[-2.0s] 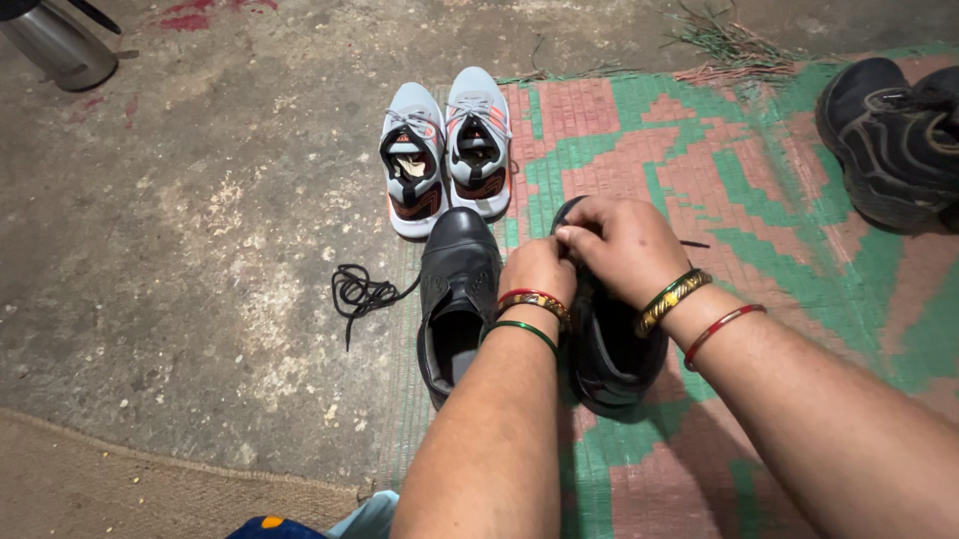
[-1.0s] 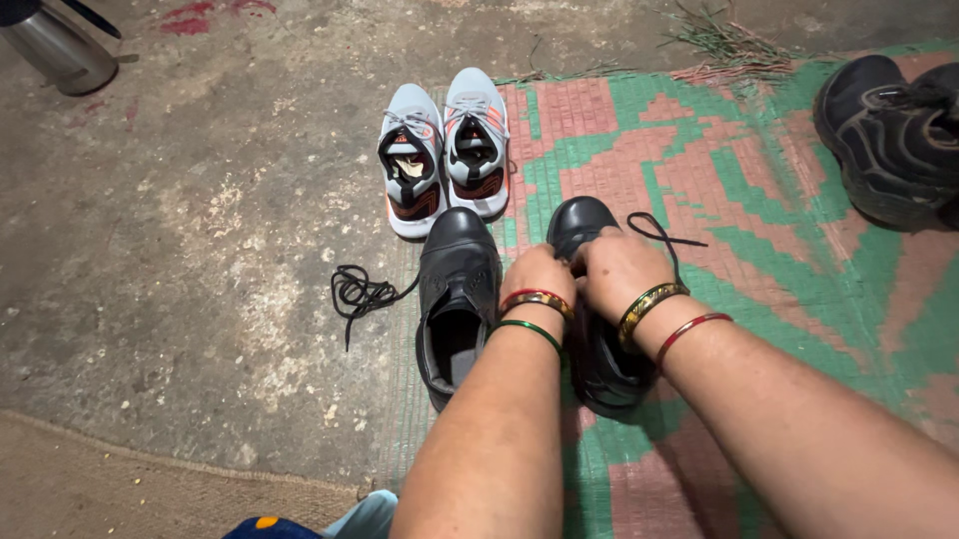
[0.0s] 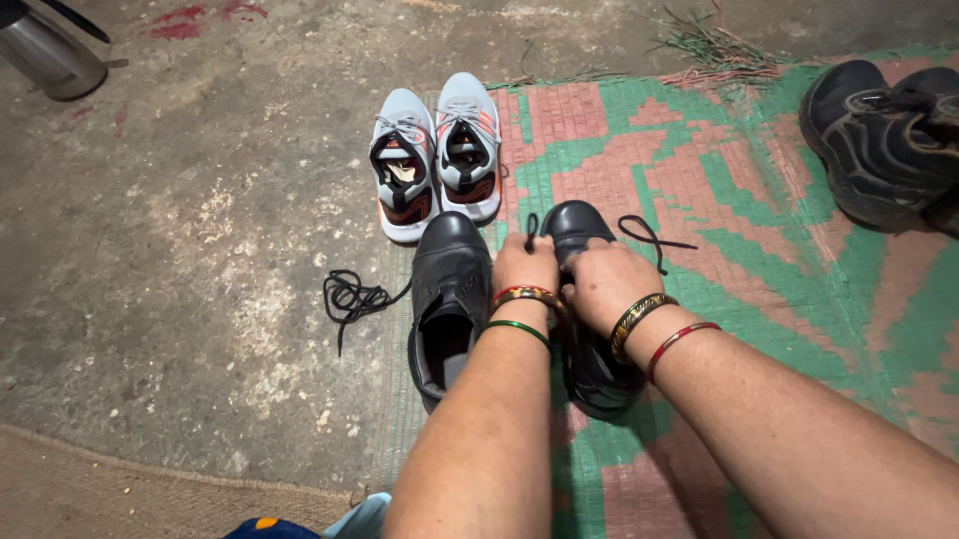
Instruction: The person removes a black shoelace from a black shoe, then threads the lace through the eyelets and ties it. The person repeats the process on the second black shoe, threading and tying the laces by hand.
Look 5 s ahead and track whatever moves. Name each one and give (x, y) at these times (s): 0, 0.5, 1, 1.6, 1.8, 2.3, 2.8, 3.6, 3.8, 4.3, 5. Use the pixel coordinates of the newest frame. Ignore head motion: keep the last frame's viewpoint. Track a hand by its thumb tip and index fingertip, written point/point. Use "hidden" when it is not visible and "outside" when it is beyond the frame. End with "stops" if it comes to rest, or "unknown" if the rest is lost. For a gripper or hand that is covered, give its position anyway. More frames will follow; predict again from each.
black leather ankle boot: (593, 317) (592, 317) (592, 318) (594, 317) (593, 317) (592, 314) (590, 310) (592, 302) (598, 306) (595, 277) (607, 277)
black shoelace: (532, 237) (553, 266) (537, 249) (559, 272) (556, 273) (634, 233) (633, 236) (632, 235) (630, 236) (663, 241) (657, 235)
left hand: (547, 238)/(531, 239) (566, 288)/(548, 263) (536, 255)/(527, 256) (556, 276)/(542, 269) (561, 272)/(540, 274) (527, 256)/(527, 258) (534, 248)/(528, 246) (554, 265)/(544, 256) (554, 262)/(542, 261) (566, 234)/(563, 237) (576, 234)/(562, 229)
right hand: (569, 292)/(572, 275) (567, 288)/(569, 271) (565, 290)/(568, 275) (569, 289)/(568, 278) (568, 291)/(570, 278) (571, 290)/(571, 272) (570, 353)/(562, 261) (565, 297)/(571, 242) (588, 363)/(561, 240) (626, 270)/(590, 220) (607, 266)/(587, 211)

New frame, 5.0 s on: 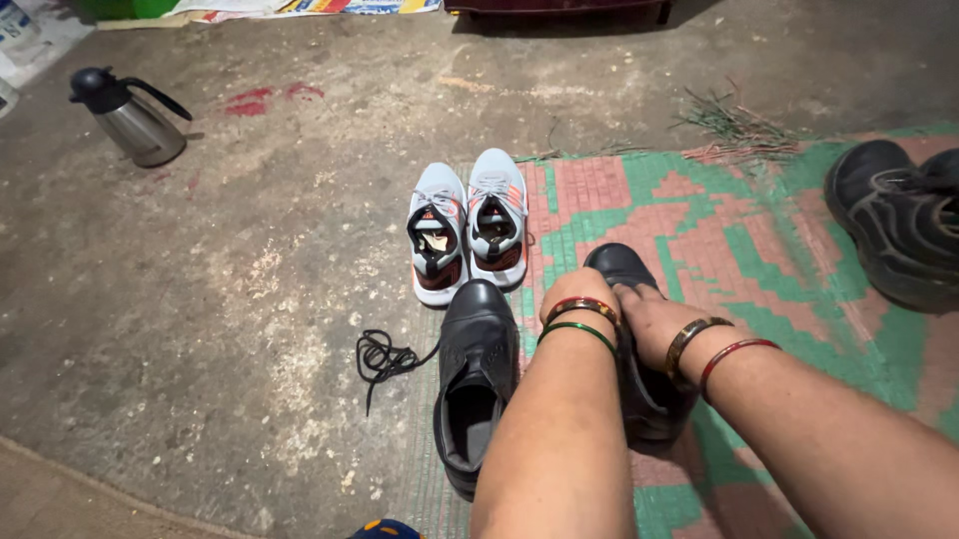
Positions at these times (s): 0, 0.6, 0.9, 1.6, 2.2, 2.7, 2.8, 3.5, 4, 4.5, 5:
black shoelace: (687, 309) (681, 304) (678, 303) (683, 302) (573, 284) (683, 304) (576, 295) (587, 347) (594, 353) (589, 346) (583, 305)
left hand: (606, 304)/(592, 298) (595, 307)/(576, 306) (587, 308)/(582, 312) (577, 305)/(573, 298) (553, 278)/(552, 281) (576, 311)/(569, 305) (554, 291)/(551, 295) (576, 262)/(578, 276) (586, 303)/(580, 289) (578, 297)/(569, 297) (568, 304)/(571, 300)
right hand: (638, 337)/(617, 282) (622, 337)/(606, 309) (609, 343)/(598, 302) (606, 345)/(607, 304) (608, 348)/(607, 306) (606, 346)/(604, 306) (606, 347)/(604, 306) (608, 347)/(603, 308) (613, 376)/(598, 316) (615, 354)/(592, 307) (662, 340)/(614, 297)

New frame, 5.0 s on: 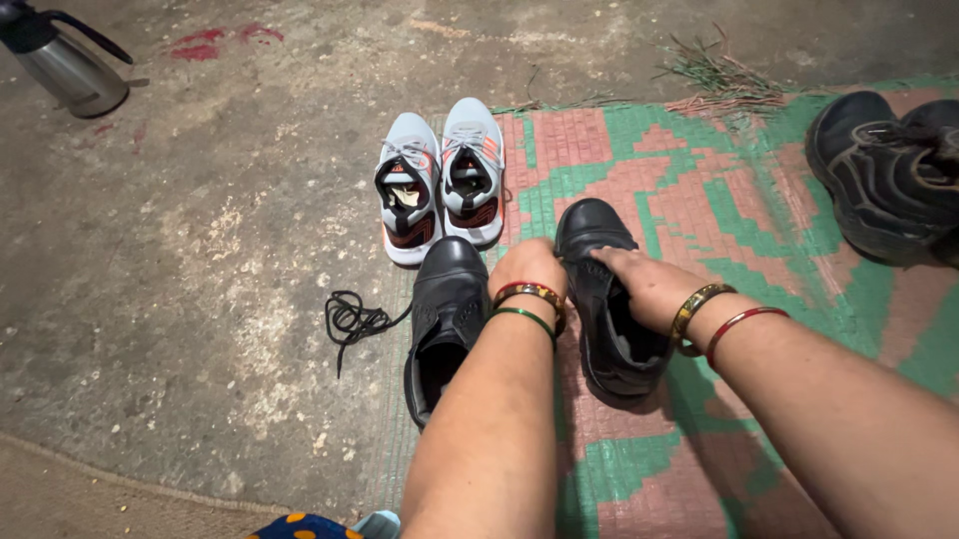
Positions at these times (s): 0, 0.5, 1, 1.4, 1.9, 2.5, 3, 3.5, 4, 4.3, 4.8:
black shoelace: (563, 260) (553, 262) (574, 256) (555, 261) (556, 266) (546, 230) (555, 263) (543, 235) (558, 244) (573, 277) (546, 251)
left hand: (548, 260)/(551, 257) (538, 276)/(534, 272) (571, 259)/(564, 266) (553, 266)/(544, 263) (555, 269)/(548, 268) (552, 230)/(553, 231) (562, 272)/(548, 265) (545, 233)/(543, 229) (578, 230)/(567, 241) (572, 272)/(560, 268) (541, 242)/(523, 238)
right hand: (642, 295)/(595, 252) (630, 280)/(599, 251) (589, 268)/(577, 250) (575, 303)/(588, 258) (588, 268)/(604, 252) (590, 276)/(587, 249) (588, 337)/(590, 251) (585, 330)/(592, 252) stops

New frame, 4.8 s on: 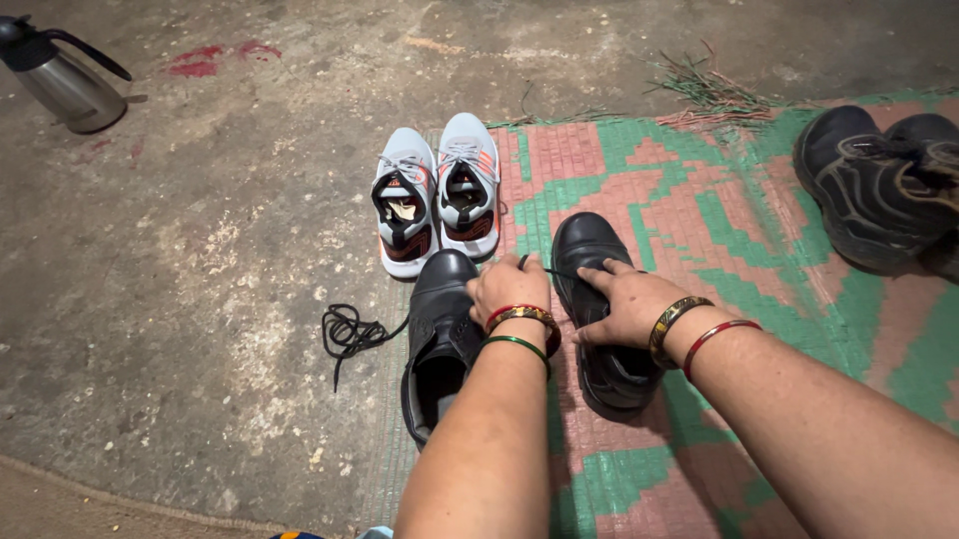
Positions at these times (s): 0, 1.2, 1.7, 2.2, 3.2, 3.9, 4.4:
black shoelace: (539, 268) (533, 255) (541, 274) (556, 269) (559, 270) (559, 353) (570, 338)
left hand: (534, 259)/(517, 255) (542, 246)/(548, 255) (528, 268)/(517, 272) (579, 254)/(570, 273) (567, 274)/(560, 271) (578, 319)/(561, 309) (580, 291)/(565, 294)
right hand: (583, 344)/(584, 269) (583, 344)/(585, 266) (584, 343)/(584, 266) (586, 344)/(584, 269) (580, 343)/(583, 264) (580, 317)/(589, 261) (590, 285)/(606, 279)

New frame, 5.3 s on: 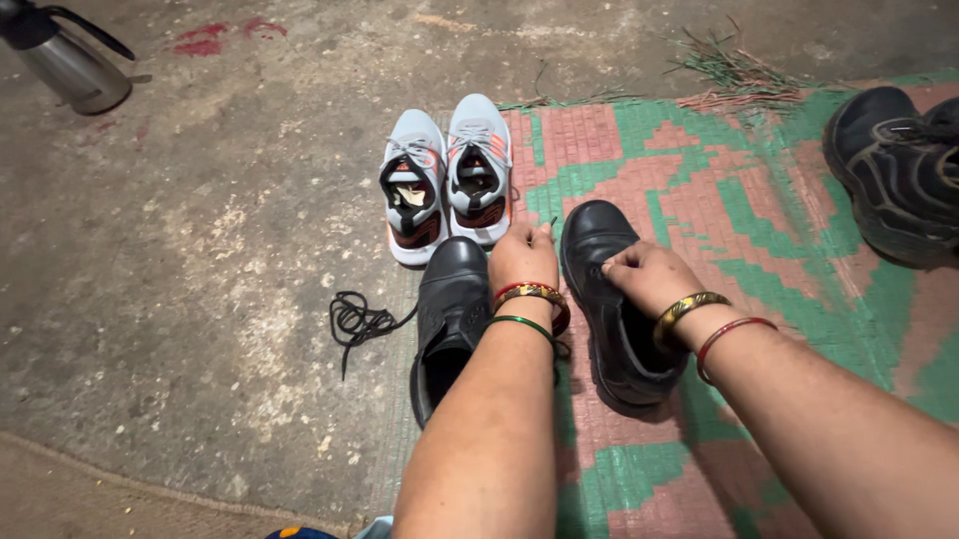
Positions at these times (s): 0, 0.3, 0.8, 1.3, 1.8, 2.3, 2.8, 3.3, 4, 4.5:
black shoelace: (560, 307) (539, 326) (538, 336) (541, 311) (525, 190) (475, 229) (327, 210) (365, 152) (517, 261) (368, 191)
left hand: (547, 227)/(542, 241) (524, 201)/(527, 215) (537, 263)/(529, 270) (544, 279)/(526, 238) (516, 240)/(525, 249) (359, 120)/(386, 143) (234, 127)/(300, 179) (297, 111)/(357, 155) (511, 223)/(527, 215) (363, 199)/(359, 192)
right hand: (603, 269)/(615, 266) (551, 335)/(539, 301) (552, 392)/(547, 360) (541, 286)/(536, 276) (599, 122)/(594, 92) (527, 232)/(514, 207) (491, 261)/(477, 243) (487, 301)/(490, 302) (521, 221)/(496, 198) (525, 251)/(509, 228)

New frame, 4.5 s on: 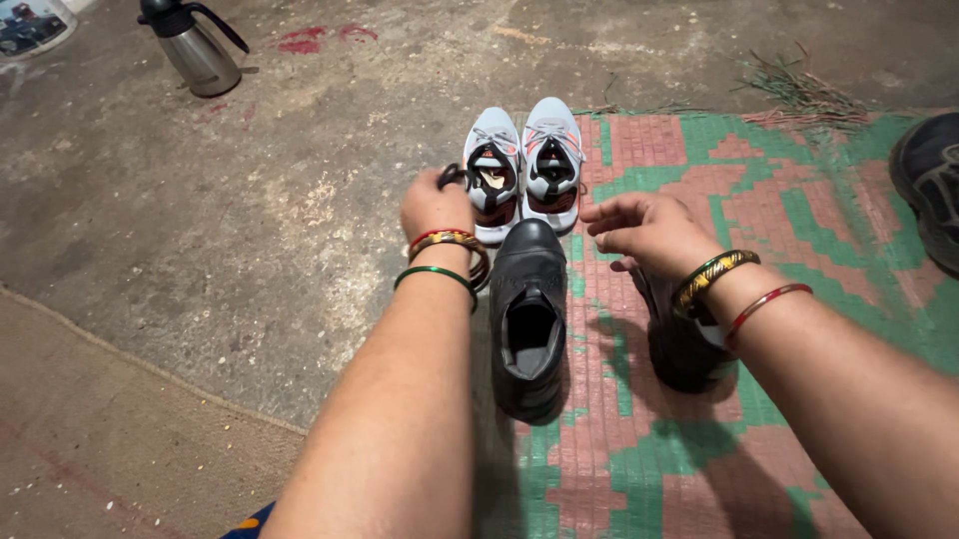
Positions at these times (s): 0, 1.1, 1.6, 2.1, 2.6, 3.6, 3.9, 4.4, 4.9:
black leather ankle boot: (685, 311) (688, 300) (757, 307) (825, 306) (834, 303) (850, 295) stops
black low-cut leather shoe: (529, 319) (549, 319) (673, 298) (733, 306) (720, 294) (693, 307) (693, 296) stops
black shoelace: (454, 178) (449, 309) stops
left hand: (452, 185)/(447, 179) (499, 320)/(497, 313) (600, 298)/(597, 289) (660, 310)/(646, 281) (651, 298)/(637, 259) (679, 302)/(637, 276) (534, 287)/(533, 265) (467, 324)/(468, 314) (502, 321)/(496, 316)
right hand: (599, 241)/(585, 219) (687, 293)/(717, 265) (817, 325)/(831, 303) (859, 329)/(889, 306) (887, 332)/(914, 291) (694, 300)/(697, 233) (622, 312)/(613, 242) (599, 331)/(582, 287) (600, 336)/(580, 299)

